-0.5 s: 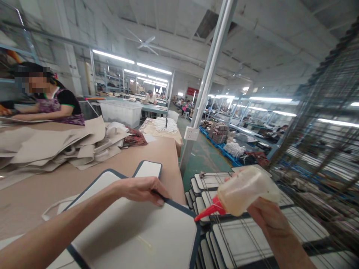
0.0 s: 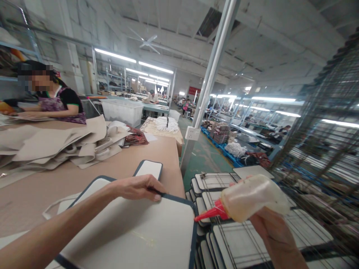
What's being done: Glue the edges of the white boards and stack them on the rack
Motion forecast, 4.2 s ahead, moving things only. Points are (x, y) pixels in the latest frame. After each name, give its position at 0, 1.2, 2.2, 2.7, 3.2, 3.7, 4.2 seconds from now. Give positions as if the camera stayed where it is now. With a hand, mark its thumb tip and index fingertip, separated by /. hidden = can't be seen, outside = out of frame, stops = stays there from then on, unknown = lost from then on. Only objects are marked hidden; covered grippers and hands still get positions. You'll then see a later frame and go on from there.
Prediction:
glue bottle with red nozzle: (250, 199) (247, 216) (251, 214) (243, 210) (241, 202) (236, 212) (233, 217)
white board with navy trim: hidden (125, 235) (143, 225) (155, 225) (156, 226) (154, 227) (152, 231)
right hand: (249, 200)/(249, 176) (243, 219)/(240, 193) (248, 217)/(258, 206) (244, 213)/(253, 206) (241, 202)/(248, 194) (238, 212)/(241, 205) (232, 218)/(238, 212)

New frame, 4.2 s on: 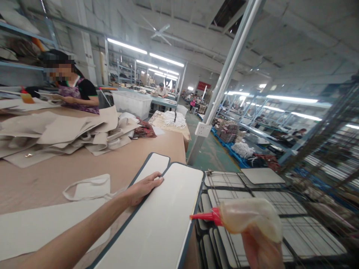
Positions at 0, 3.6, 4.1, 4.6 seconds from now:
glue bottle with red nozzle: (247, 217) (249, 261) (226, 237) (207, 219)
white board with navy trim: (163, 220) (182, 189) (181, 171) (190, 184)
left hand: (166, 178)/(164, 180) (166, 168)/(165, 169) (158, 162)/(158, 161) (168, 185)/(170, 186)
right hand: (246, 218)/(252, 213) (250, 229)/(246, 221) unknown

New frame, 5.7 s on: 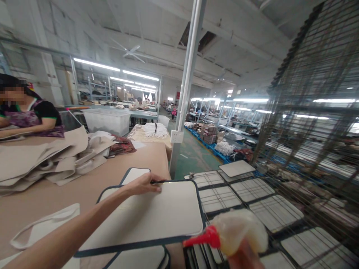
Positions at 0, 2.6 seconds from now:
glue bottle with red nozzle: (236, 232) (243, 220)
white board with navy trim: (149, 216) (137, 225)
left hand: (162, 191)/(168, 189) (144, 194)/(151, 193)
right hand: (242, 226)/(233, 215) (235, 223)/(245, 225)

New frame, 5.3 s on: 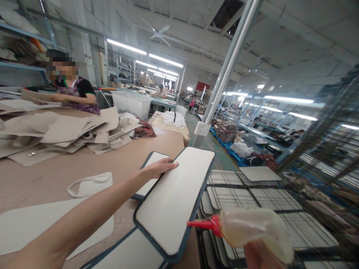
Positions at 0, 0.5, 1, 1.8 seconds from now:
glue bottle with red nozzle: (251, 229) hidden hidden (237, 198)
white board with navy trim: (177, 196) (178, 186) (179, 172) (185, 194)
left hand: (183, 165)/(178, 164) (181, 160)/(175, 161) (177, 155)/(170, 157) (188, 170)/(183, 170)

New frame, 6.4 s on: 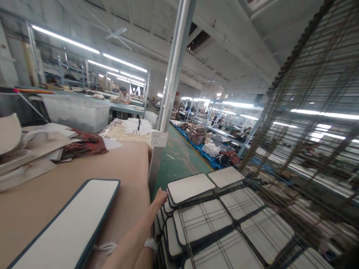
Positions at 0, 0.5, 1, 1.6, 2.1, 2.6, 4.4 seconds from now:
left hand: (170, 185)/(169, 184) outside outside outside outside outside unknown

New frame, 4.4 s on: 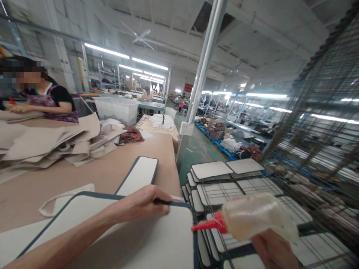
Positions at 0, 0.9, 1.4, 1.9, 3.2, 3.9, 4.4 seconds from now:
glue bottle with red nozzle: (255, 217) (251, 233) (250, 241) hidden (246, 206) (234, 212) (231, 218)
white board with navy trim: (118, 239) (113, 252) (104, 251) (113, 247) (149, 222) (140, 225) (141, 225)
left hand: (170, 211)/(168, 220) (162, 206)/(161, 215) (151, 200)/(154, 207) (152, 195)/(155, 199) (157, 185)/(153, 186) (154, 181)/(152, 183) (157, 176)/(155, 179)
right hand: (248, 221)/(256, 198) (244, 238)/(245, 212) (241, 251)/(241, 248) unknown

